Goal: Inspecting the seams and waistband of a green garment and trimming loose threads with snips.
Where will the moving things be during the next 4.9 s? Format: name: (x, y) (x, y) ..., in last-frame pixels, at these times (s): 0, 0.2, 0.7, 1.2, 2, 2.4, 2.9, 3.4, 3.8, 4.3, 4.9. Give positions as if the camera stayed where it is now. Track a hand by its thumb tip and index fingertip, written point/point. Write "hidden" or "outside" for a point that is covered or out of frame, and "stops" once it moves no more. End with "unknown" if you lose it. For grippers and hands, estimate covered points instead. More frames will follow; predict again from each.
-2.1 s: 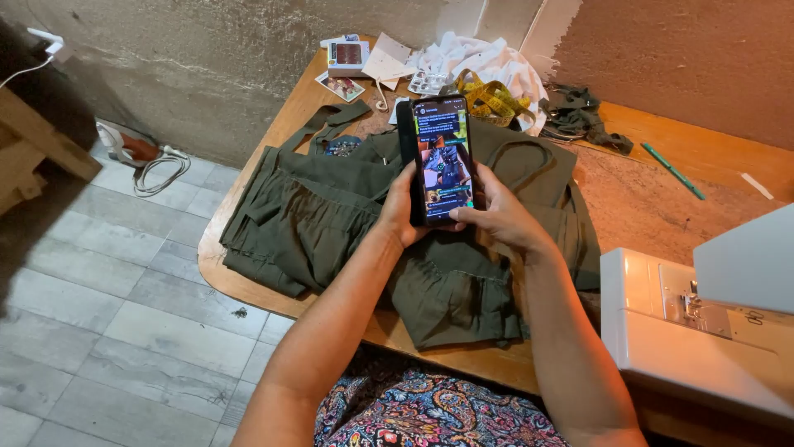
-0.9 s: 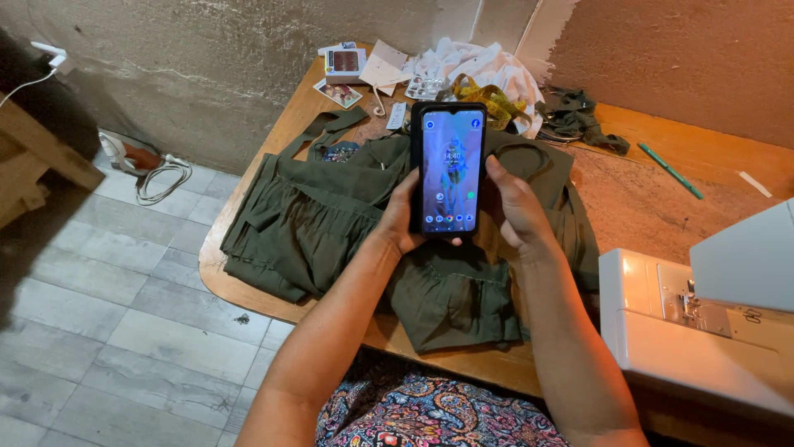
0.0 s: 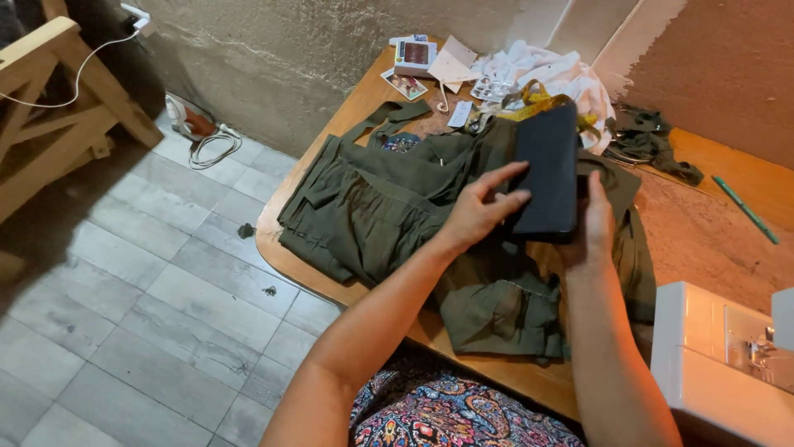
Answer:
smartphone in black flip case: (546, 171) (537, 181) (675, 134) (724, 195) (704, 195) stops
olive green garment with gathered waistband: (422, 248) (422, 248) (422, 248) (422, 248) (450, 259) (449, 259) (493, 264) (456, 231) (460, 227) (441, 240) (436, 245)
small black thread snips: hidden (612, 263) (612, 263) (612, 263) (644, 274) (650, 261) (664, 235) (695, 209) (691, 204) hidden hidden
left hand: (523, 198)/(518, 168) (513, 191)/(510, 161) (519, 191)/(526, 174) (466, 253)/(475, 250) (523, 316)/(529, 281) (539, 315)/(532, 296) (465, 256)/(450, 247) (342, 181)/(337, 179) (312, 163)/(313, 160) (338, 173)/(341, 172) (344, 196)/(341, 177)
right hand: (587, 169)/(553, 174) (514, 190)/(528, 227) (659, 134)/(665, 151) (679, 174)/(689, 175) (600, 310)/(614, 299) (564, 274)/(545, 263) (572, 278)/(565, 266) (602, 251)/(606, 244) (637, 241)/(649, 235) (586, 228)/(579, 208) (401, 209)/(403, 197)

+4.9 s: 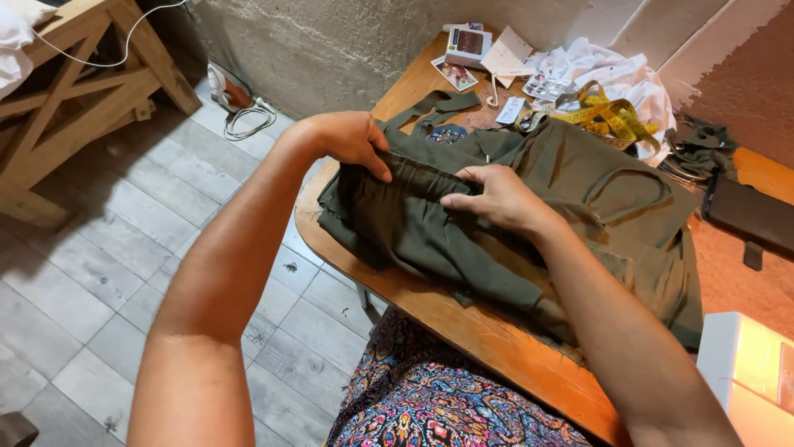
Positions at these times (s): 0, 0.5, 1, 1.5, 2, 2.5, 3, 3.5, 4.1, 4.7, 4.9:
olive green garment with gathered waistband: (478, 242) (489, 232) (591, 126) (660, 91) (458, 207) (442, 223) (433, 221) (453, 230) (508, 217) (507, 231) (513, 234)
small black thread snips: hidden hidden hidden hidden hidden hidden (530, 226) (557, 236) hidden hidden hidden
left hand: (390, 183)/(387, 163) (456, 184)/(449, 172) (559, 66)/(566, 55) (508, 16)/outside (357, 91)/(378, 113) (338, 106)/(360, 119) (319, 118)/(346, 123) (403, 94)/(397, 100) (550, 123)/(582, 88) (558, 165)/(588, 143) (552, 177)/(595, 153)
right hand: (447, 202)/(449, 189) (493, 201)/(496, 204) (741, 66)/(756, 76) outside (541, 303)/(517, 280) (557, 259)/(514, 235) (556, 238)/(538, 236) (565, 259)/(550, 240) (598, 166)/(595, 155) (595, 173)/(598, 168) (593, 171)/(608, 165)

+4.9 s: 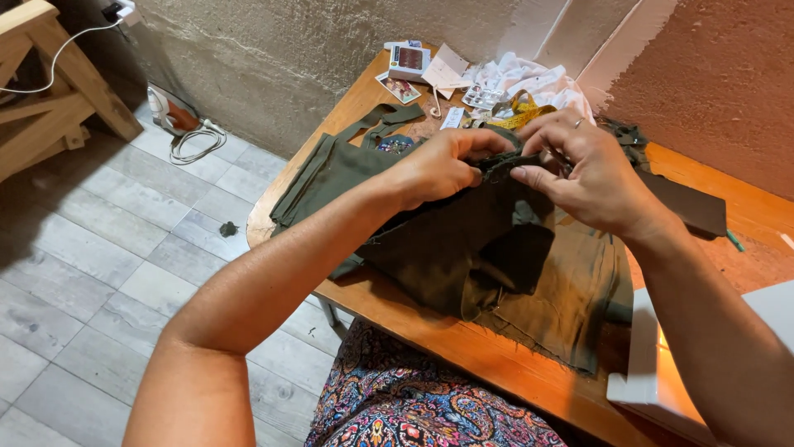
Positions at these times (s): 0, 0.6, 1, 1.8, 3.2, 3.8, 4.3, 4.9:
olive green garment with gathered waistband: (453, 236) (467, 220) (466, 222) (470, 231) (529, 136) (434, 237) (446, 243) (444, 238)
small black thread snips: hidden hidden hidden hidden hidden (521, 330) (529, 346) hidden
left hand: (484, 181)/(518, 157) (389, 226)/(341, 237) (367, 194)/(360, 198) (381, 184)/(376, 182) unknown
right hand: (516, 173)/(528, 166) (567, 157)/(557, 149) (585, 179)/(572, 179) (557, 217)/(560, 218) (674, 122)/(675, 142) (536, 321)/(522, 306) (531, 337)/(517, 308) (518, 300)/(519, 281)

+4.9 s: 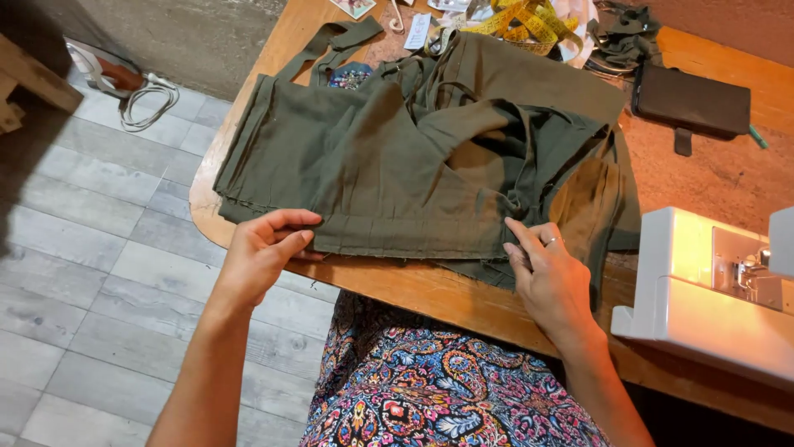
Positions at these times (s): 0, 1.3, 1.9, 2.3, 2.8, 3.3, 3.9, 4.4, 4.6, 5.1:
olive green garment with gathered waistband: (419, 186) (420, 182) (386, 196) (386, 201) (425, 210) stops
left hand: (306, 234)/(314, 217) (322, 256)/(327, 218) (239, 124)/(238, 117) (225, 131)/(226, 143) (265, 161)/(264, 173) (266, 160)/(266, 172) (265, 158)/(264, 171) (265, 159)/(264, 171) (265, 160)/(264, 172) (414, 173)/(407, 157)
right hand: (511, 245)/(511, 224) (501, 255)/(510, 223) (544, 222)/(538, 206) (552, 171)/(561, 163) (572, 197)/(577, 193) (701, 257)/(702, 250) (584, 194)/(583, 190) unknown

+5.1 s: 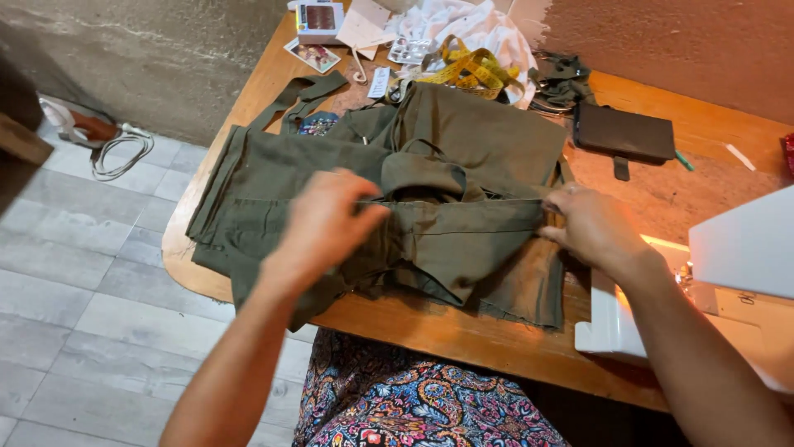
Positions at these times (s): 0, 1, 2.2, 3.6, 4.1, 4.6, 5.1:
left hand: (378, 209)/(371, 195) (538, 193)/(529, 199) (450, 209)/(440, 218) (413, 230)/(404, 230) (411, 226)/(407, 227) (398, 216)/(376, 219) (363, 241)/(375, 207)
right hand: (547, 233)/(553, 213) (547, 181)/(546, 189) (543, 184)/(544, 185) (553, 185)/(554, 188) (553, 187)/(551, 188) (553, 187)/(552, 187) (504, 199)/(505, 175)

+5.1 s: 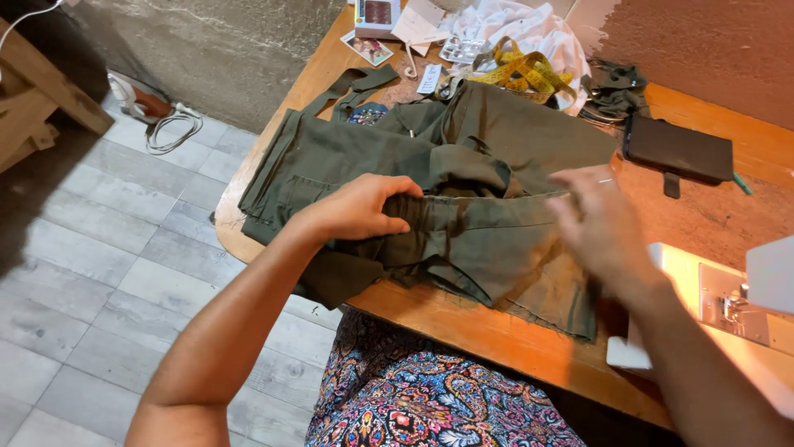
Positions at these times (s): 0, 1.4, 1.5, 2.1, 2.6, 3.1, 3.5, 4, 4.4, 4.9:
olive green garment with gathered waistband: (434, 242) (409, 243) (409, 244) (409, 245) (408, 244) (409, 244) (412, 239) (415, 255) (421, 263) (450, 282)
left hand: (405, 230)/(419, 198) (308, 241)/(314, 249) (308, 240)/(313, 249) (308, 241)/(313, 251) (307, 241)/(312, 250) (307, 240)/(311, 250) (318, 236)/(322, 228) (343, 226)/(339, 230) (338, 265)/(327, 251) (329, 275)/(348, 264)
right hand: (550, 203)/(552, 179) (461, 293)/(449, 284) (461, 293)/(449, 285) (460, 293)/(449, 284) (459, 291)/(447, 284) (458, 291)/(448, 282) (468, 269)/(460, 261) (518, 221)/(509, 225) (538, 222)/(529, 227) (567, 328)/(569, 316)

